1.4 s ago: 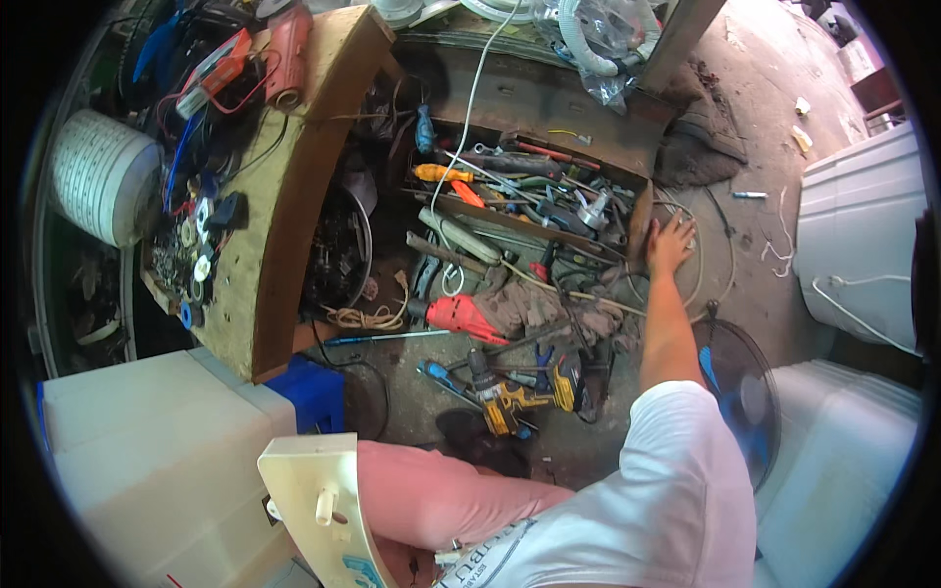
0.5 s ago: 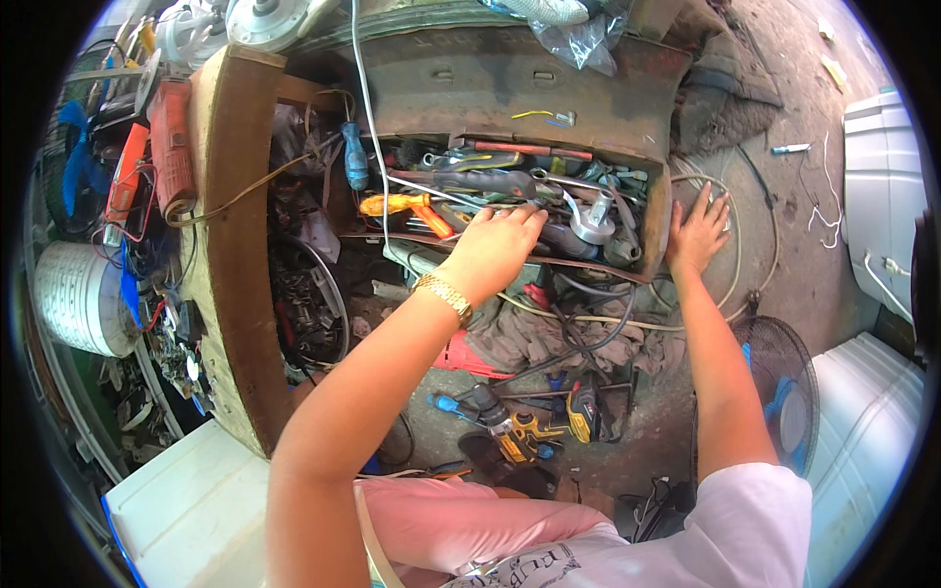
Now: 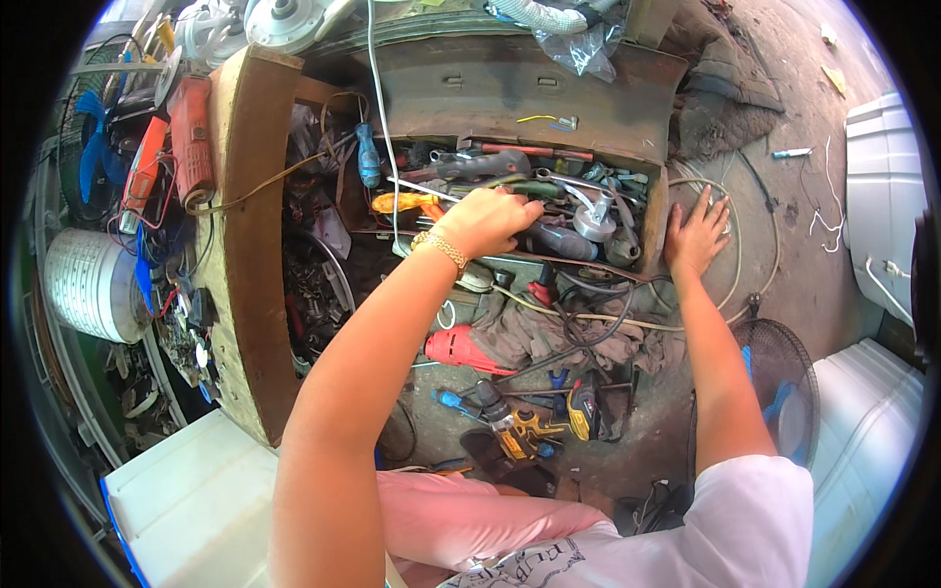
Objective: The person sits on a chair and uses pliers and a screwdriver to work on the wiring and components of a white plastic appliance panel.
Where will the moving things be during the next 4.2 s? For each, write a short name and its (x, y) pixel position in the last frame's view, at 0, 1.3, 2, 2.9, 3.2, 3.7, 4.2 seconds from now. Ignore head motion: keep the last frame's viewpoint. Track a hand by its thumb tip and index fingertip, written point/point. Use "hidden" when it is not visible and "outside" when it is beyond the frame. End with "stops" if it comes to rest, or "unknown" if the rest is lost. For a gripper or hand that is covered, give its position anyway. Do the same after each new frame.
hammer with dark grip: (473, 168) (493, 149) (487, 197) (487, 197) (528, 177) (521, 198) (421, 164)
gray and blue power tool: (562, 241) (562, 176) (604, 228) stops
left hand: (510, 241)/(531, 212) (509, 210)/(526, 173) (486, 214)/(458, 159) (497, 211)/(494, 151) (501, 190)/(507, 158) (492, 209)/(509, 184) (418, 191)/(419, 144)

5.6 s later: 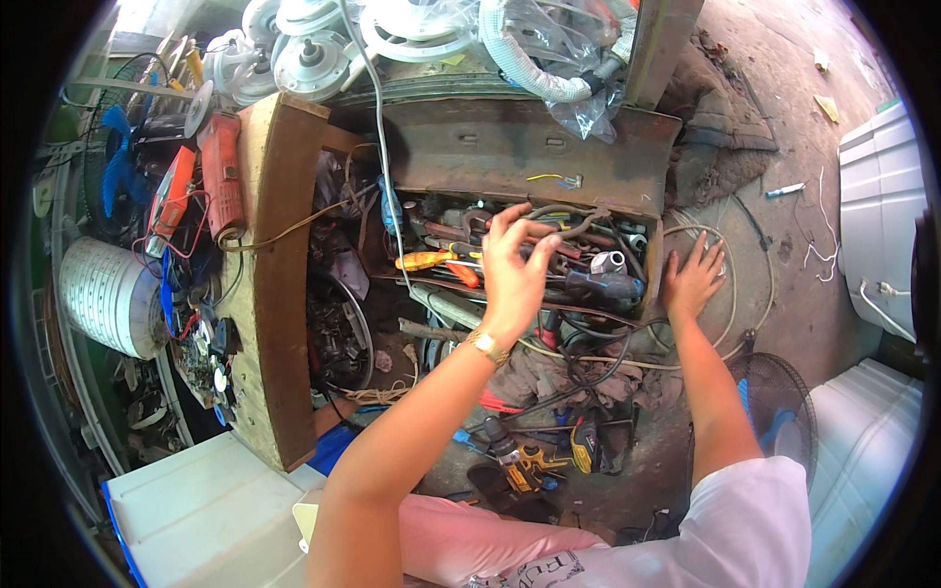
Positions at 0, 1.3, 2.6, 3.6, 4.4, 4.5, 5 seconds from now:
hammer with dark grip: (493, 228) (454, 220) (548, 231) (517, 237) stops
left hand: (553, 238)/(547, 236) (460, 233)/(466, 212) (652, 262)/(641, 233) (439, 252)/(432, 239) (494, 512)/(486, 504) (444, 554)/(437, 549) outside

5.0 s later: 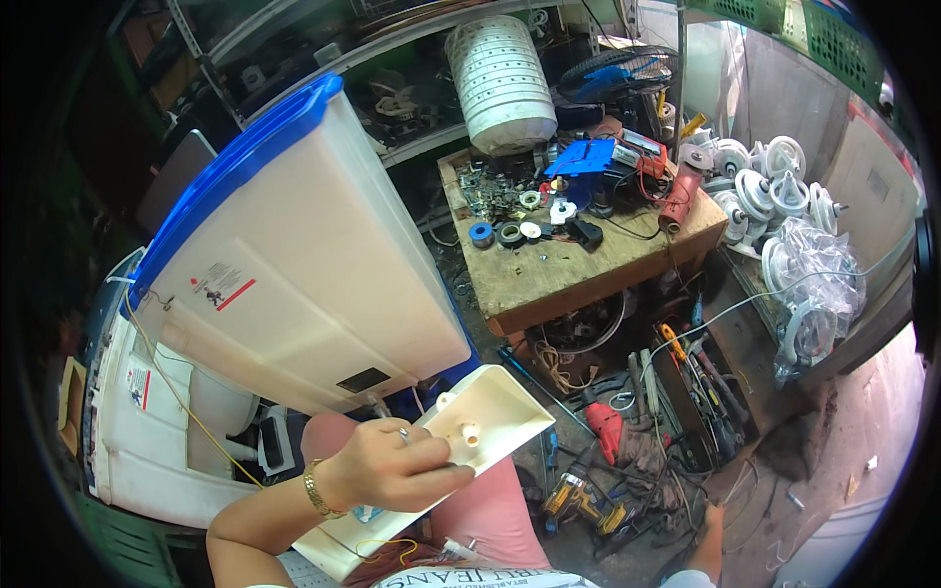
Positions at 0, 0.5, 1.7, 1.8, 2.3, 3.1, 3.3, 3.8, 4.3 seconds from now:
white plastic appliance panel: (435, 459) (435, 459) (435, 459) (435, 459) (439, 472) (461, 477) stops
dark cutting pliers: hidden hidden (413, 508) (414, 509) (435, 473) (423, 484) (418, 474) (417, 470) (425, 464)
left hand: (448, 471)/(459, 473) (507, 555)/(509, 549) (400, 534)/(387, 528) (399, 531)/(387, 525) (314, 531)/(296, 509) (327, 511)/(330, 500) stops
right hand: (706, 501)/(720, 496) (589, 509)/(565, 457) (412, 530)/(399, 503) (412, 531)/(404, 502) (427, 508)/(437, 456) (433, 498)/(430, 468) (433, 488)/(420, 462) (430, 470)/(419, 454) (438, 472)/(443, 463)

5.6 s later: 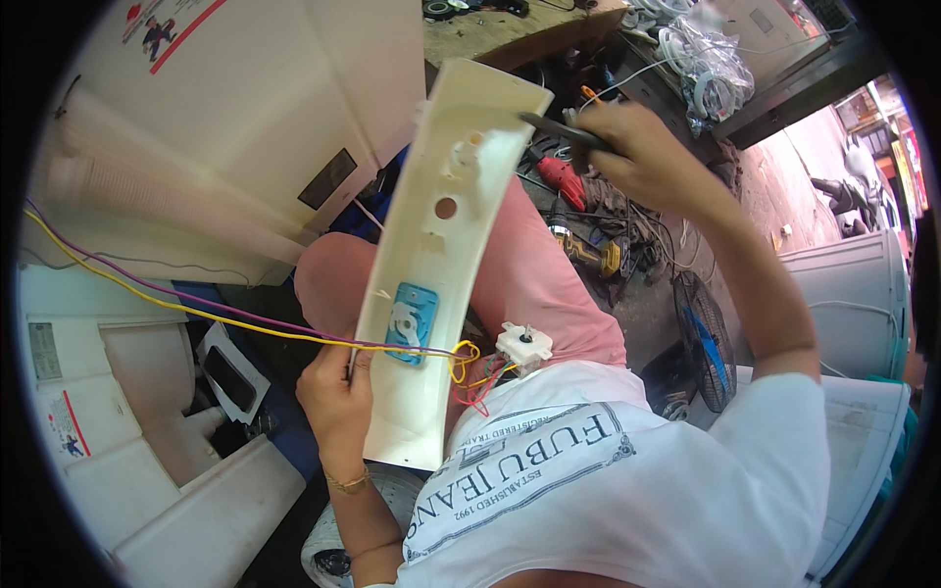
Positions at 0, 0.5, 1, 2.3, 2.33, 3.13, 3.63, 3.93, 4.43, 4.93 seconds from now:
white plastic appliance panel: (434, 257) (364, 245) (374, 254) (345, 280) (345, 280) (412, 231) (448, 229) (429, 248) stops
dark cutting pliers: (566, 132) (528, 336) (610, 269) hidden hidden hidden (658, 156) (643, 98) (462, 192) (451, 208)
white timer switch with wires: (523, 347) (526, 356) (571, 315) (541, 345) stops
left hand: (371, 347)/(357, 326) (325, 337)/(319, 317) (310, 323)/(302, 299) (307, 365)/(297, 358) (307, 366)/(298, 359) (352, 334)/(340, 310) (387, 331)/(377, 301) (392, 358)/(373, 318) (403, 365)/(378, 317) (408, 368)/(383, 318)
right hand: (592, 173)/(579, 167) (540, 379)/(538, 347) (597, 308)/(586, 299) (531, 132)/(532, 119) (530, 131)/(530, 118) (605, 158)/(599, 156) (685, 163)/(660, 152) (674, 123)/(644, 84) (496, 198)/(462, 175) (483, 207)/(455, 192)

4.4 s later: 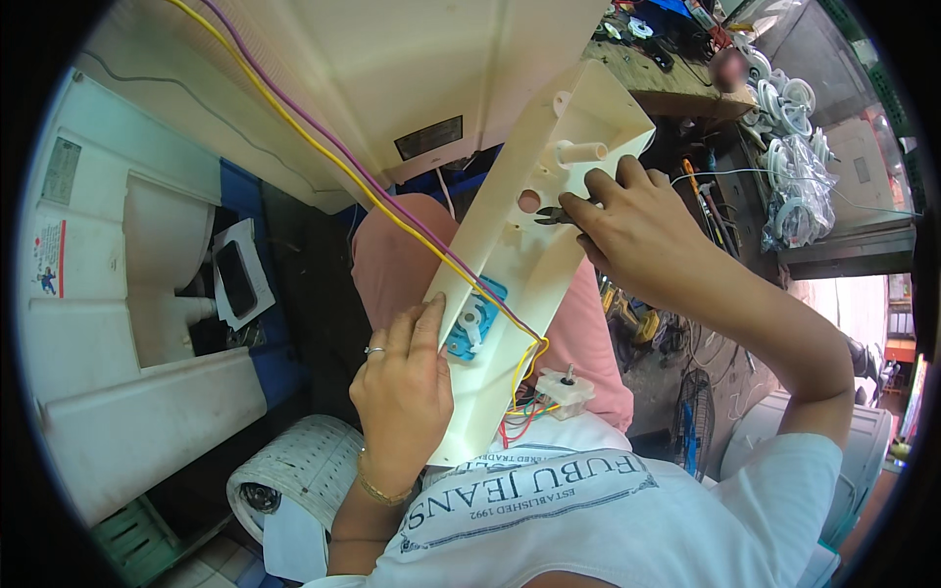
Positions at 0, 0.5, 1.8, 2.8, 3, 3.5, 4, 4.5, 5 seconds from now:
white plastic appliance panel: (515, 253) (520, 255) (527, 250) (526, 254) (525, 255) (522, 261) (501, 277) (667, 115) (646, 16)
dark cutting pliers: (565, 216) (544, 224) (555, 209) (546, 224) (559, 232) (558, 224) (574, 227) (654, 211) (790, 133)
left hand: (436, 355)/(434, 299) (440, 359)/(439, 302) (439, 349)/(441, 298) (443, 349)/(444, 293) (442, 352)/(441, 296) (443, 343)/(447, 291) (538, 208)/(520, 153) (715, 79)/outside (360, 153)/(382, 126)
right hand: (593, 236)/(572, 200) (574, 237)/(554, 211) (577, 229)/(586, 220) (575, 226)/(576, 219) (563, 237)/(574, 247) (598, 237)/(573, 207) (590, 251)/(577, 216) (612, 227)/(637, 176) (774, 114)/(785, 90)

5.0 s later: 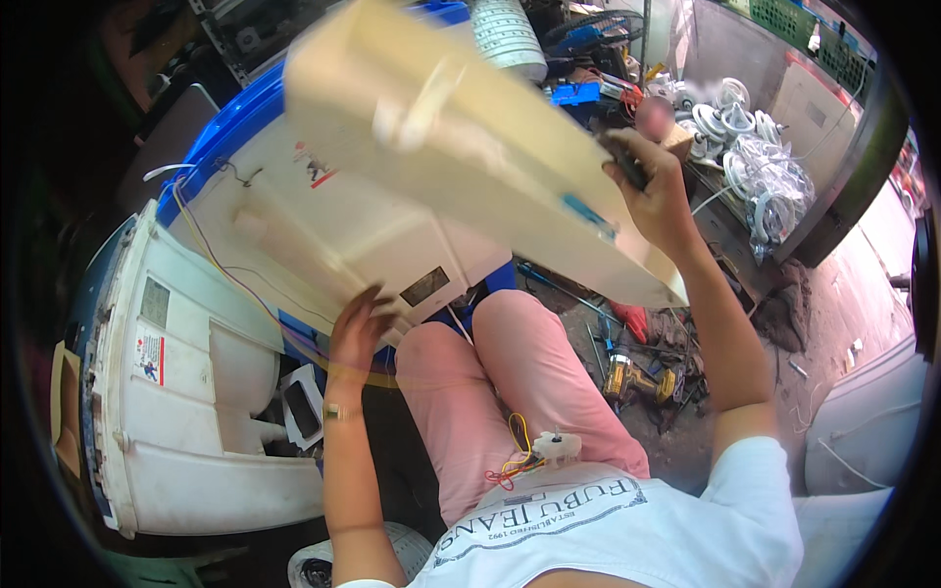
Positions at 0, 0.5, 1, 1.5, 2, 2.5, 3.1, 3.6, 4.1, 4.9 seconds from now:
white plastic appliance panel: (485, 162) (512, 361) (496, 358) stops
dark cutting pliers: (629, 165) (549, 305) (554, 338) (527, 349) (527, 352) (538, 349) (536, 343) (532, 344) (533, 350) (532, 342)
left hand: (368, 302)/(380, 284) (441, 452)/(361, 381) (449, 436)/(438, 399) (446, 437)/(439, 402) (450, 437)/(444, 406) (454, 437)/(447, 405) (460, 443)/(448, 409) (457, 441)/(448, 410) stops
right hand: (610, 161)/(606, 136) (557, 306)/(529, 297) (577, 341)/(546, 331) (553, 354)/(528, 340) (549, 350)/(544, 336) (548, 353)/(555, 336) (536, 346)/(558, 339) (554, 348)/(541, 330) (554, 353)/(549, 338) (541, 345)/(553, 335)

